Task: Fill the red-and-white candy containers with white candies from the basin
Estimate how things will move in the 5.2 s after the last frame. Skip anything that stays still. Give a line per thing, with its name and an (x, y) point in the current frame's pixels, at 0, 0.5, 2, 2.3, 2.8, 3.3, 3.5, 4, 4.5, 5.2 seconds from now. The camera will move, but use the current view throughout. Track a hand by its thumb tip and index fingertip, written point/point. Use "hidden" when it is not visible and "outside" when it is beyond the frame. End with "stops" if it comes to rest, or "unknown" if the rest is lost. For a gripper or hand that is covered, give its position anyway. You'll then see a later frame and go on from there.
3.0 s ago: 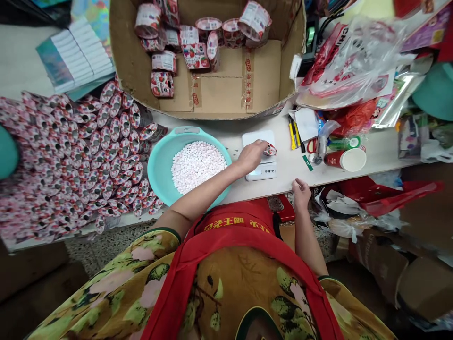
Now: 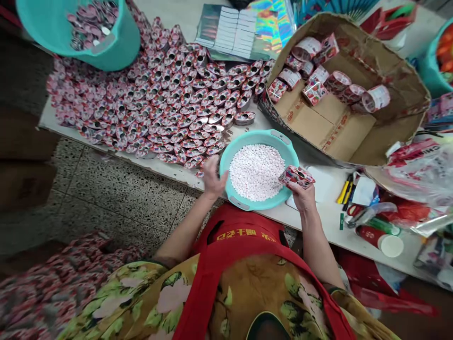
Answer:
red-and-white candy container: (297, 178) (309, 191) (275, 175) (277, 176) (280, 177) (288, 181) (318, 184) stops
red-and-white candy container: (376, 98) (376, 98) (376, 98) (376, 98) (376, 98) (376, 98) (376, 98) (376, 98) (384, 100) (279, 181)
left hand: (229, 170)/(219, 156) (272, 178)/(265, 173) (288, 152)/(277, 161) (289, 147)/(281, 159) (295, 147)/(288, 159) (273, 150)/(269, 152) (269, 166)/(266, 154) (270, 189)/(268, 188) (261, 158)/(261, 167) (281, 154)/(276, 164)
right hand: (288, 184)/(297, 172) (307, 191)/(311, 185) (267, 181)/(270, 174) (271, 181)/(275, 171) (274, 180)/(278, 170) (287, 186)/(292, 174) (315, 186)/(321, 180) (368, 138)/(389, 133) (380, 93)/(368, 102) (277, 187)/(283, 175)

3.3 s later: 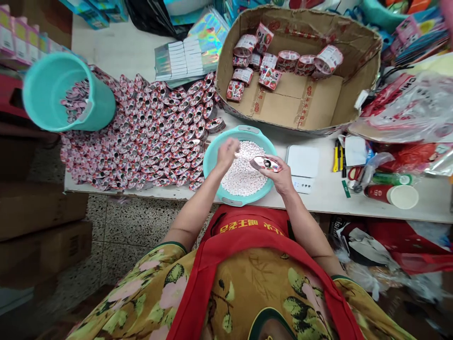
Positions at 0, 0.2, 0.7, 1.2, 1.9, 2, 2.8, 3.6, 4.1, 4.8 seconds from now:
red-and-white candy container: (265, 164) (300, 158) (306, 158) (306, 158) (306, 158) (306, 158) (306, 158) (306, 158) (306, 158) (307, 163)
red-and-white candy container: (328, 59) (328, 59) (328, 59) (335, 56) (260, 168) (253, 166) (249, 162) (248, 162) (258, 161) (344, 168)
left hand: (240, 141)/(240, 145) (251, 157)/(245, 147) (258, 178)/(257, 178) (237, 153)/(240, 160) (242, 142)/(242, 152) (245, 143)/(244, 151) (235, 133)/(238, 147) (232, 133)/(238, 142) (253, 137)/(257, 148) (311, 168)/(315, 163)
right hand: (261, 169)/(266, 157) (294, 160)/(301, 153) (325, 97)/(343, 85) (325, 52)/(321, 65) (253, 173)/(258, 160) (246, 173)/(249, 162) (245, 169)/(248, 159) (239, 170)/(246, 157) (250, 174)/(256, 154) (344, 170)/(351, 163)

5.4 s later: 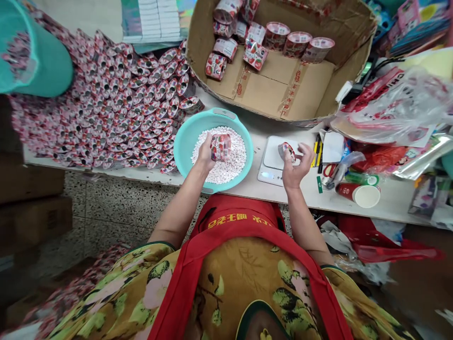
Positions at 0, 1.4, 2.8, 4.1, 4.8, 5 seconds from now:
red-and-white candy container: (221, 147) (270, 188) (298, 196) (283, 154) stops
left hand: (212, 129)/(222, 137) (230, 150)/(226, 154) (291, 149)/(293, 147) unknown
right hand: (284, 152)/(295, 143) (268, 198)/(270, 184) (298, 200)/(303, 193) (300, 181)/(302, 181) stops

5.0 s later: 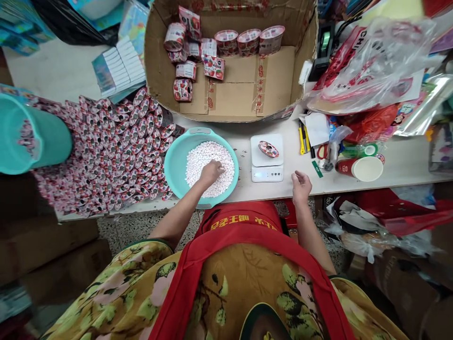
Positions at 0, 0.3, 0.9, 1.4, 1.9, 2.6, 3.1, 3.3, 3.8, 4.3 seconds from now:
red-and-white candy container: (268, 148) (268, 148) (268, 148) (268, 148) (275, 142) (160, 158) hidden hidden hidden hidden
red-and-white candy container: (214, 67) (214, 67) (214, 67) (214, 67) (214, 67) (214, 67) (214, 67) (214, 67) (209, 77) (235, 144)
left hand: (220, 170)/(220, 168) (221, 168)/(219, 167) (267, 150)/(272, 149) (261, 143)/(269, 140) (264, 144)/(264, 143) (160, 160)/(154, 162) (175, 152)/(166, 153) (173, 154)/(165, 153) (231, 152)/(224, 142) (225, 177)/(224, 173)
right hand: (293, 174)/(295, 172) (291, 173)/(294, 170) (296, 179)/(297, 177) (290, 173)/(292, 170) (255, 167)/(249, 162) (232, 155)/(236, 156) (241, 137)/(248, 129) (219, 77)/(226, 62) (206, 78)/(212, 68) (226, 148)/(234, 134)

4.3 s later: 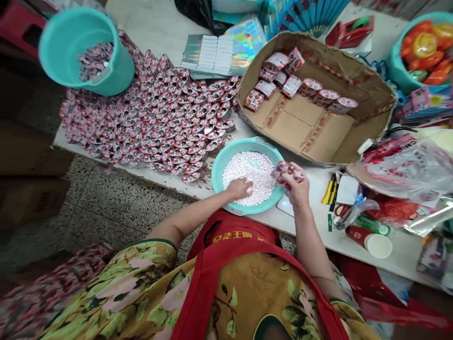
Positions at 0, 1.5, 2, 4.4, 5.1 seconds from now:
red-and-white candy container: (287, 173) (261, 178) (266, 177) hidden (311, 189)
red-and-white candy container: (253, 99) (253, 99) (253, 99) (298, 167) (254, 179)
left hand: (250, 191)/(249, 186) (264, 154)/(258, 161) (271, 151)/(261, 164) unknown
right hand: (283, 174)/(290, 165) (254, 183)/(257, 176) (258, 182)/(260, 174) (297, 164)/(301, 156) (249, 188)/(252, 179)

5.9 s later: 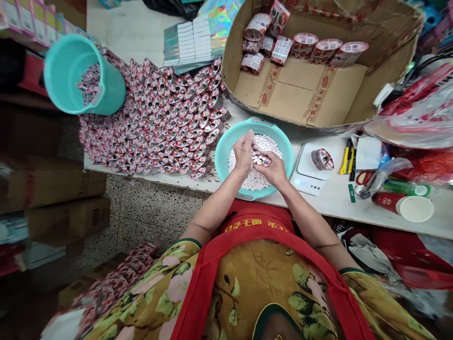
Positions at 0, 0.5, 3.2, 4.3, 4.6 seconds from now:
red-and-white candy container: (261, 159) (265, 160) (321, 165) stops
red-and-white candy container: (257, 26) (257, 26) (272, 70) (379, 225) (378, 219)
left hand: (253, 129)/(255, 146) (258, 129)/(262, 147) (212, 149)/(205, 153) (326, 165)/(334, 164) (326, 168)/(324, 167)
right hand: (254, 165)/(258, 157) (260, 165)/(261, 155) (247, 65)/(253, 74) (374, 223)/(375, 225) (378, 220)/(374, 214)

